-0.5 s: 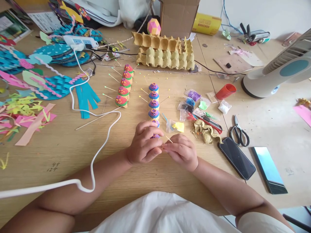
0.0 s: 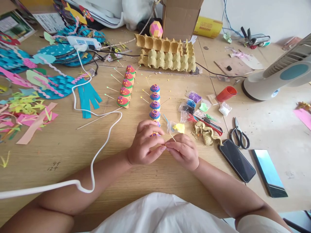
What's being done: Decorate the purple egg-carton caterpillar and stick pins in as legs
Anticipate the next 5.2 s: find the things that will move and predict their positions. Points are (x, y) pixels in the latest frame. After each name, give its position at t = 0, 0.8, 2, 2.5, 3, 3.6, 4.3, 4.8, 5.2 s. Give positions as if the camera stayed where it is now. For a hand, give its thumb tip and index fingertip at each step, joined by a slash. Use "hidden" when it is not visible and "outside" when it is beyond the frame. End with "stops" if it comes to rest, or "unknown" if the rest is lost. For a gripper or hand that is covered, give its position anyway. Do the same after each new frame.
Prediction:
thin wooden toothpick pin: (173, 138) (176, 149) (162, 133) (159, 135) (159, 135) (159, 135) (157, 137) stops
left hand: (164, 145)/(163, 145) (158, 143)/(162, 140) (160, 140)/(160, 136) (156, 137)/(157, 136) (157, 136)/(157, 135) (155, 136)/(157, 133) (153, 136)/(154, 136) (153, 136)/(154, 137) (154, 138)/(155, 139)
right hand: (167, 148)/(164, 145) (171, 147)/(169, 151) (161, 135)/(161, 143) (158, 137)/(159, 138) (158, 137)/(159, 137) (158, 137)/(158, 137) (156, 138)/(153, 136) (157, 138)/(154, 139) (158, 140)/(156, 141)

